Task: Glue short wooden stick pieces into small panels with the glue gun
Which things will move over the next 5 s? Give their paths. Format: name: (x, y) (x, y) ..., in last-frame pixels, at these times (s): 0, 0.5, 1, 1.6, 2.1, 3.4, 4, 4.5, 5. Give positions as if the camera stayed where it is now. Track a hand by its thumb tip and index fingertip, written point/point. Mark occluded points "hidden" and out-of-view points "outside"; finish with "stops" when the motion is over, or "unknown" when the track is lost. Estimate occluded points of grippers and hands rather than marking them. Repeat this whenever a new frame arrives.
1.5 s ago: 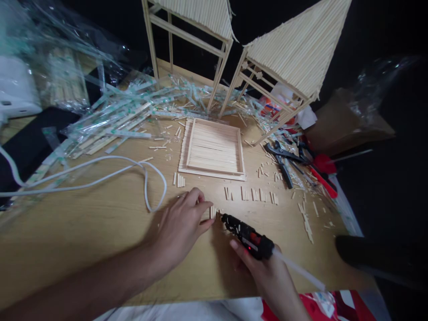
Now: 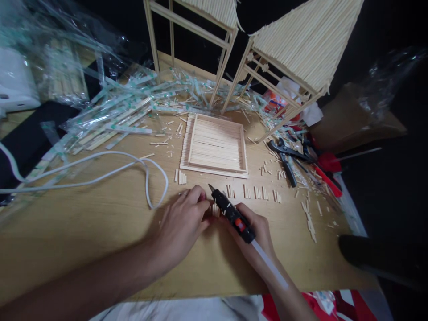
black hot glue gun: (233, 215) (242, 211) (237, 209) (297, 227) (299, 243) (271, 246) (271, 247) (273, 252) (275, 248)
small tapered wooden stick panel: (215, 210) (215, 212) (216, 212) (189, 198) stops
left hand: (209, 214)/(208, 214) (207, 217)/(208, 213) (207, 217)/(207, 216) (216, 203)/(220, 194) (229, 200)/(227, 189) (235, 226)/(236, 215) (235, 226)/(235, 215) (235, 226)/(234, 215) (233, 228)/(234, 212)
right hand: (231, 221)/(231, 226) (226, 214)/(229, 214) (225, 214)/(226, 214) (270, 225)/(269, 222) (277, 242)/(276, 243) (260, 254)/(256, 257) (260, 253)/(255, 255) (261, 256)/(257, 262) (265, 254)/(260, 263)

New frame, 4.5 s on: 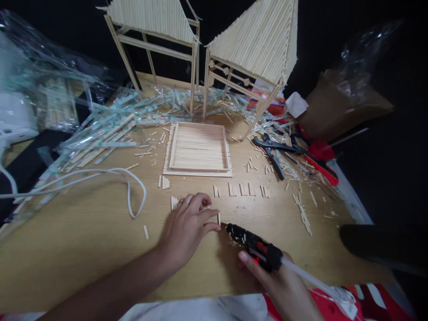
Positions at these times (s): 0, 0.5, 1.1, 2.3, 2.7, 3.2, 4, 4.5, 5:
black hot glue gun: (255, 247) (258, 243) (253, 237) (257, 243) (254, 235) (258, 244) (225, 189) (223, 186) (239, 209)
short wooden stick piece: (215, 191) (215, 191) (215, 191) (215, 191) (215, 191) (215, 191) hidden hidden (222, 213)
right hand: (242, 252)/(242, 259) (246, 249)/(246, 260) (241, 242)/(241, 251) (243, 248)/(244, 264) (241, 240)/(242, 254) (245, 249)/(248, 265) (223, 198)/(223, 194) (220, 197)/(223, 194) (224, 220)/(232, 213)

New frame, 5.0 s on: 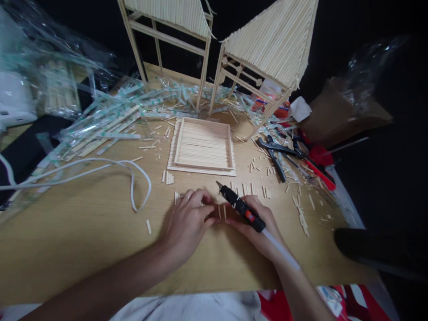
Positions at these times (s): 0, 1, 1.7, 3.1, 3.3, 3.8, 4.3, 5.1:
black hot glue gun: (243, 209) (239, 211) (237, 213) (257, 230) (255, 229) (257, 230) (259, 237) (240, 212)
right hand: (228, 218)/(236, 212) (229, 220)/(234, 215) (231, 219)/(232, 215) (244, 236)/(243, 237) (243, 234)/(242, 238) (243, 236)/(246, 244) (246, 242)/(249, 250) (231, 222)/(234, 219)

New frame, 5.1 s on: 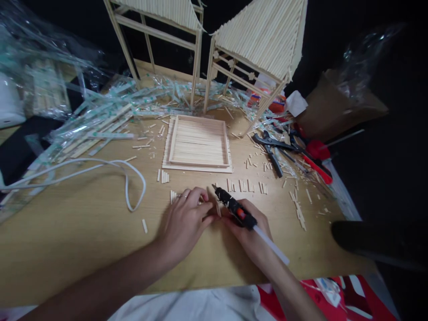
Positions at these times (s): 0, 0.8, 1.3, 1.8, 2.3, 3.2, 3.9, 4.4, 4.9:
black hot glue gun: (236, 208) (236, 206) (258, 226) (253, 226) (256, 236) (227, 183) (236, 190) (237, 207) (241, 207)
short wooden stick piece: (216, 187) (216, 187) (216, 187) (216, 187) (216, 187) hidden (221, 193) (222, 210) (222, 210)
right hand: (228, 218)/(230, 215) (227, 215)/(231, 212) (244, 232)/(247, 239) (240, 233)/(240, 236) (245, 242)/(253, 254) (222, 193)/(223, 186) (227, 200)/(231, 197) (227, 215)/(232, 211) (227, 214)/(232, 211)

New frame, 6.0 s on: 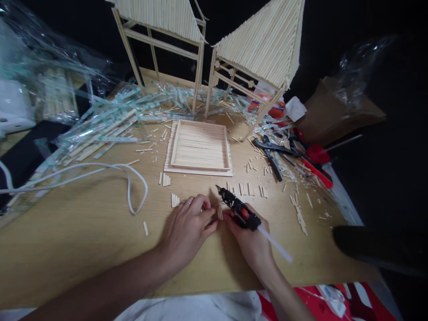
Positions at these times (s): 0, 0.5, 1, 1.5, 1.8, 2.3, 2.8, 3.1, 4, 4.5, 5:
black hot glue gun: (239, 210) (257, 216) (259, 236) (255, 233) (255, 235) (257, 241) (236, 188) (228, 186) (238, 211) (237, 212) (281, 220)
short wooden stick piece: hidden (219, 191) (219, 191) (219, 191) (219, 191) (219, 191) (219, 191) (220, 197) (223, 214) (224, 214) hidden
left hand: (214, 220)/(214, 216) (215, 219)/(217, 212) (218, 219)/(217, 209) (217, 219)/(218, 209) (218, 219)/(218, 208) (217, 219)/(217, 208) (216, 219)/(216, 212) (215, 219)/(214, 213) (214, 221)/(213, 216) (215, 221)/(214, 217) (218, 222)/(217, 205)
right hand: (228, 215)/(229, 213) (240, 219)/(243, 220) (245, 242)/(245, 240) (242, 237)/(244, 244) (242, 239)/(247, 252) (243, 245)/(250, 261) (231, 199)/(233, 197) (228, 195)/(227, 194) (231, 219)/(234, 217) (231, 219)/(233, 218) (255, 221)/(255, 212)

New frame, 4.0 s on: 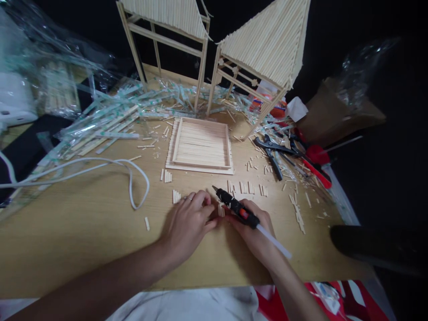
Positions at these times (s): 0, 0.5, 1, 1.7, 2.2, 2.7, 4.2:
black hot glue gun: (238, 209) (237, 209) (280, 218) stops
small wooden stick panel: (221, 210) (221, 210) (221, 210) (222, 212) (222, 212) (223, 213) (204, 216)
left hand: (215, 218)/(214, 213) (216, 217)/(214, 214) (218, 219)/(217, 202) (221, 217)/(218, 203) (221, 216)/(217, 204) (222, 217)/(218, 205) (224, 194)/(221, 180)
right hand: (231, 216)/(234, 214) (232, 216)/(233, 215) (255, 219)/(255, 209) (258, 222)/(252, 212) (258, 222)/(253, 213) stops

